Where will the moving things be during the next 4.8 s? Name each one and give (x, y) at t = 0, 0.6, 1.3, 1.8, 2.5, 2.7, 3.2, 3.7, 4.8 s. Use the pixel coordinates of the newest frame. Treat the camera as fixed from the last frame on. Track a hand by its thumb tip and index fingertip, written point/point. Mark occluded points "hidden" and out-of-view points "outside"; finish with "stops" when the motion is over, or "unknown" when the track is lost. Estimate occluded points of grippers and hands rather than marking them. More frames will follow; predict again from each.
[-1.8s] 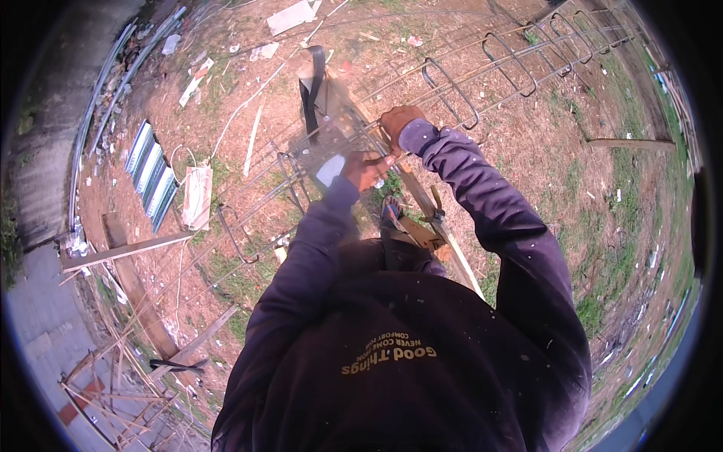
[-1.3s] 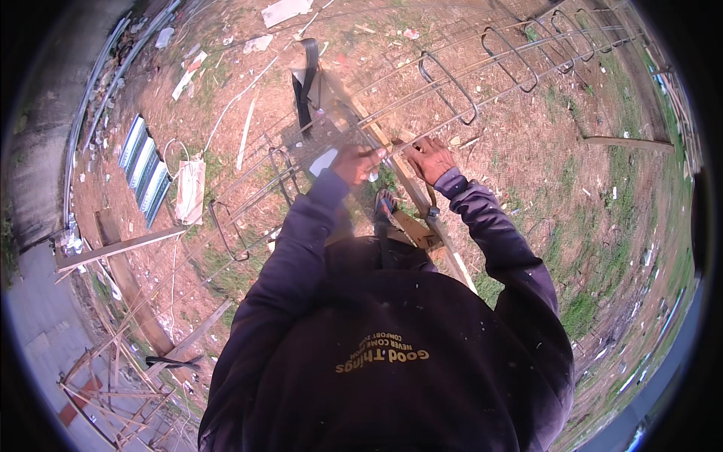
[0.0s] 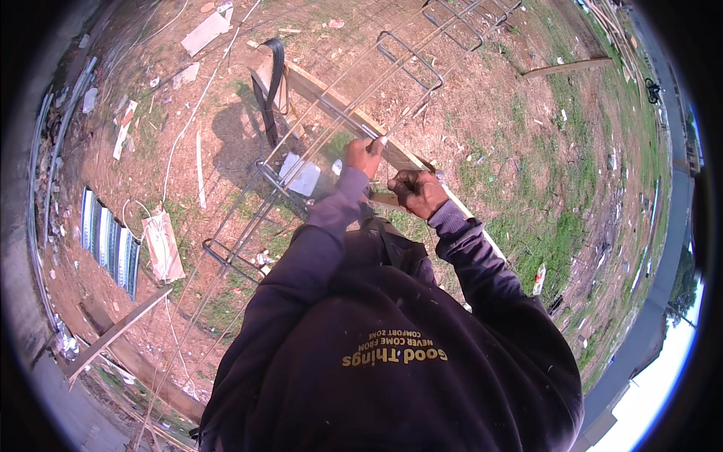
green-handled pincer pliers: (430, 172) (467, 162) (417, 194) (406, 194) (423, 182) (417, 170) (421, 178) (407, 185) (427, 154)
right hand: (395, 188)/(394, 190) (477, 157)/(475, 148) (410, 182)/(401, 190) (395, 172)/(393, 179) (408, 187)/(415, 191) (422, 185)/(428, 173) (423, 181)/(413, 173) (397, 188)/(403, 195) (439, 172)/(446, 147)

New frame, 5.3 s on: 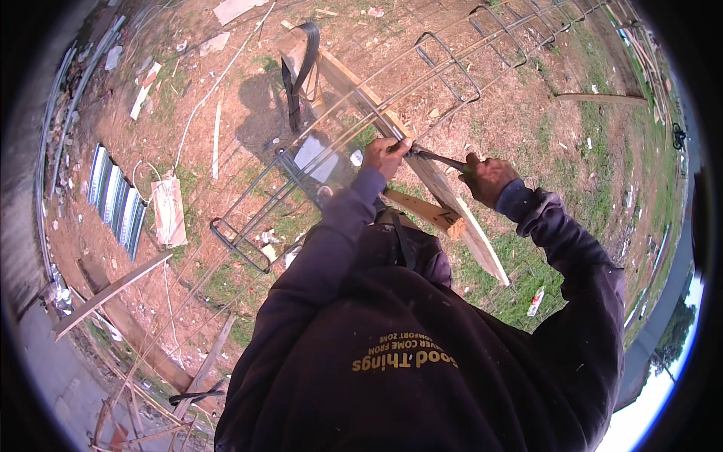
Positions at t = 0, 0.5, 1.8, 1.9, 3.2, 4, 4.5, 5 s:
green-handled pincer pliers: (450, 163) (454, 140) (457, 172) (458, 172) (476, 105) (431, 121) stops
left hand: (407, 139)/(398, 146) (408, 138)/(403, 154) (408, 145)/(401, 155) (408, 145)/(401, 156) (350, 170)/(355, 172) (350, 176)/(359, 171) (274, 187)/(271, 171) (279, 162)/(279, 146)
right hand: (463, 179)/(474, 168) (473, 152)/(464, 126) (458, 167)/(468, 163) (456, 167)/(467, 172) (474, 96)/(472, 88) (390, 174)/(389, 167) (332, 186)/(332, 195) (345, 200)/(351, 200)

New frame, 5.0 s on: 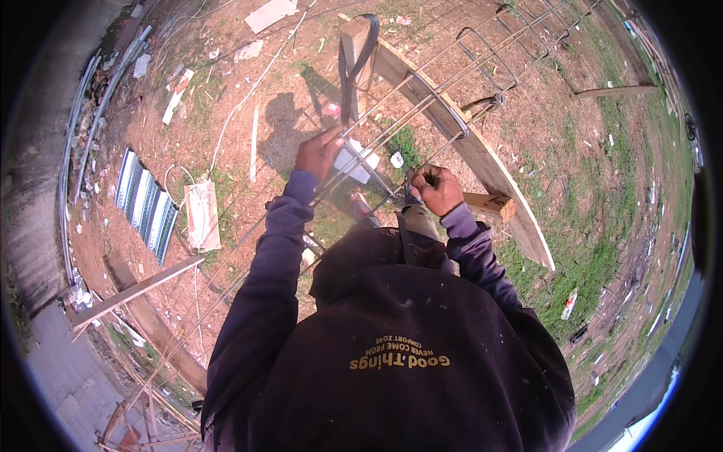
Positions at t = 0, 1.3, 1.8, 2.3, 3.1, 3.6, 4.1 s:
right hand: (411, 175)/(415, 178) (348, 135)/(353, 130) (347, 126)/(349, 118) (347, 124)/(348, 118) (361, 142)/(359, 132) (323, 120)/(326, 107) (366, 156)/(371, 152)

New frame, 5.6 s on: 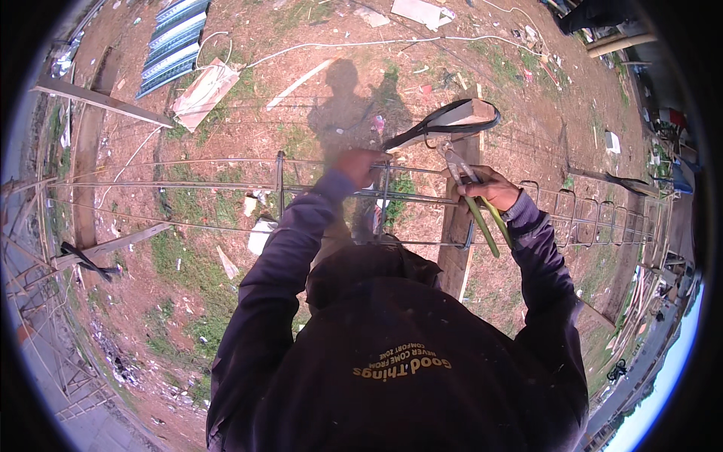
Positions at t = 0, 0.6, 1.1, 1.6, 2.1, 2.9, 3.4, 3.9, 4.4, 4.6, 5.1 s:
green-handled pincer pliers: (473, 194) (433, 152) (426, 154) (424, 199) (426, 147) (424, 140) (428, 189) (419, 142) (418, 136) (419, 129) (431, 82)
left hand: (382, 173)/(388, 157) (384, 169)/(393, 158) (385, 169)/(394, 157) (385, 172)/(395, 161) (388, 173)/(392, 163) (388, 173)/(392, 164) (390, 170)/(394, 162) (388, 169)/(391, 159) (408, 166)/(408, 133) (432, 146)/(419, 128) (409, 119)/(405, 115)
right hand: (464, 186)/(454, 177) (447, 155)/(415, 155) (438, 159)/(431, 160) (412, 191)/(423, 201) (434, 164)/(422, 140) (441, 156)/(419, 134) (423, 177)/(439, 197) (435, 150)/(432, 139) (456, 122)/(448, 113) (439, 114)/(429, 107) (400, 60)/(411, 81)

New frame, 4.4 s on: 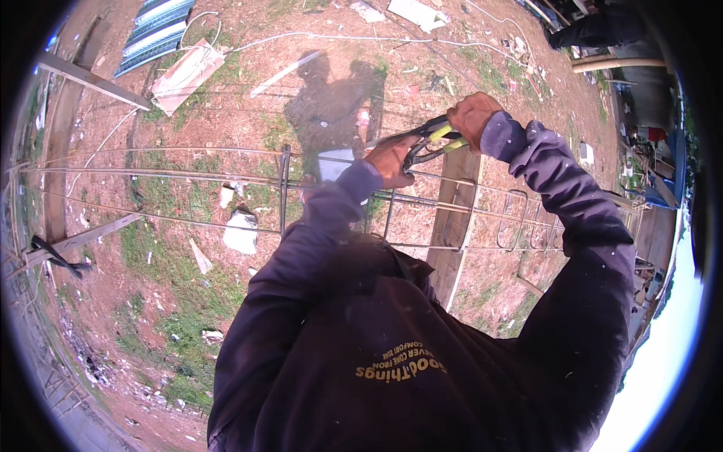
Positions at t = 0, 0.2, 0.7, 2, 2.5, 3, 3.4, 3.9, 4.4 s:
green-handled pincer pliers: (435, 144) (437, 137) (457, 93) (438, 103) (428, 98) (481, 154) (445, 252) (456, 314) (434, 300)
left hand: (416, 170)/(418, 137) (442, 153)/(429, 133) (422, 124)/(417, 120) (418, 137)/(408, 131) (413, 129)/(410, 111) (466, 171)/(467, 143) (430, 239)/(432, 229) (361, 225)/(364, 226) (361, 206)/(373, 200)
right hand: (470, 133)/(462, 124) (456, 124)/(447, 116) (436, 68)/(438, 90) (425, 80)/(425, 87) (412, 84)/(419, 86) (509, 136)/(508, 135) (447, 247)/(443, 225) (454, 310)/(452, 305) (446, 299)/(451, 296)

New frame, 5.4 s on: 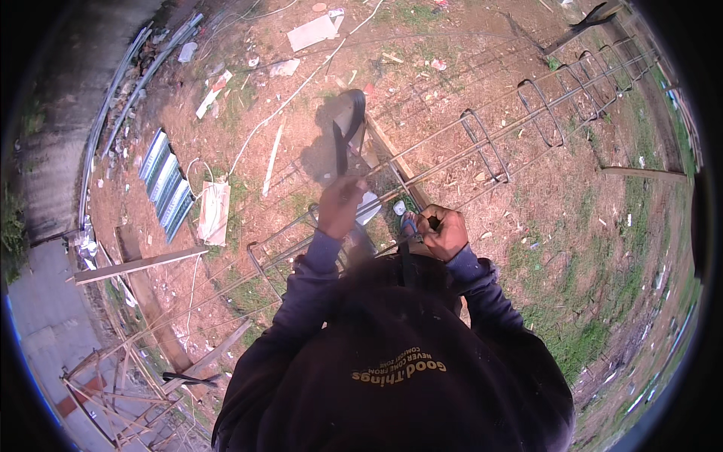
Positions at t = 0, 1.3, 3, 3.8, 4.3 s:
left hand: (370, 184)/(374, 185) (485, 400)/(489, 451) (390, 154)/(384, 172) (389, 154)/(382, 170) (392, 155)/(384, 165)
right hand: (420, 224)/(420, 227) (414, 213)/(417, 217) (390, 189)/(396, 184) (400, 142)/(402, 136) (388, 145)/(408, 148)

